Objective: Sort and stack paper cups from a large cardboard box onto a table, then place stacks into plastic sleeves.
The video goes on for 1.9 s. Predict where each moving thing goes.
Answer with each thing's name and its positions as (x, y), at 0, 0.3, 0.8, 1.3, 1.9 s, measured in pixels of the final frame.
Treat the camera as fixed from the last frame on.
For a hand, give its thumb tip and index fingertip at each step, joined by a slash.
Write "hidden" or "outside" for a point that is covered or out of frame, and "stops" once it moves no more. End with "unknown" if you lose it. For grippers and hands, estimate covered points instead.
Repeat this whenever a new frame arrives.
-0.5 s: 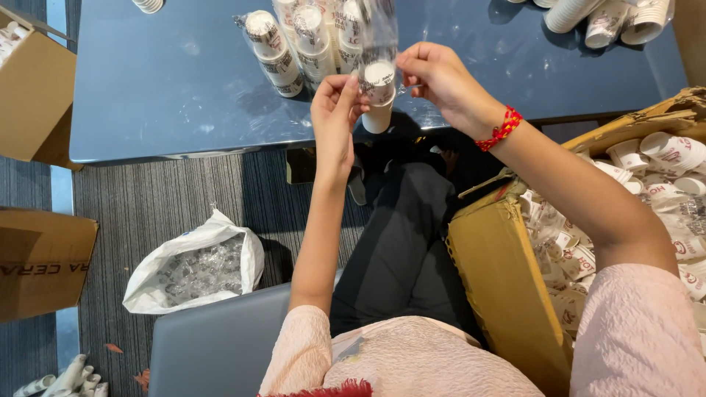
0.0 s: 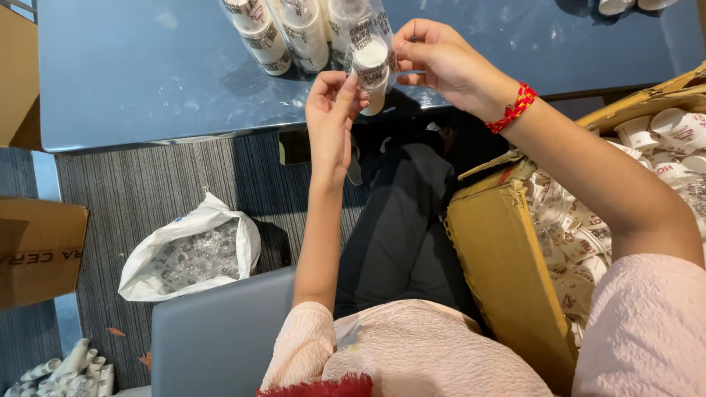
stack of white printed paper cups: (372, 76) (372, 76) (336, 94) (413, 234) (444, 273)
clear plastic sleeve: (367, 39) (359, 52) (316, 88) (404, 208) (435, 246)
left hand: (350, 79)/(349, 81) (345, 94)/(346, 97) (346, 117)/(338, 102) (386, 205)/(393, 202) (326, 244)/(325, 232)
right hand: (396, 43)/(399, 50) (386, 74)/(389, 77) (382, 86)/(386, 87) (428, 251)/(422, 245) (501, 273)/(507, 273)

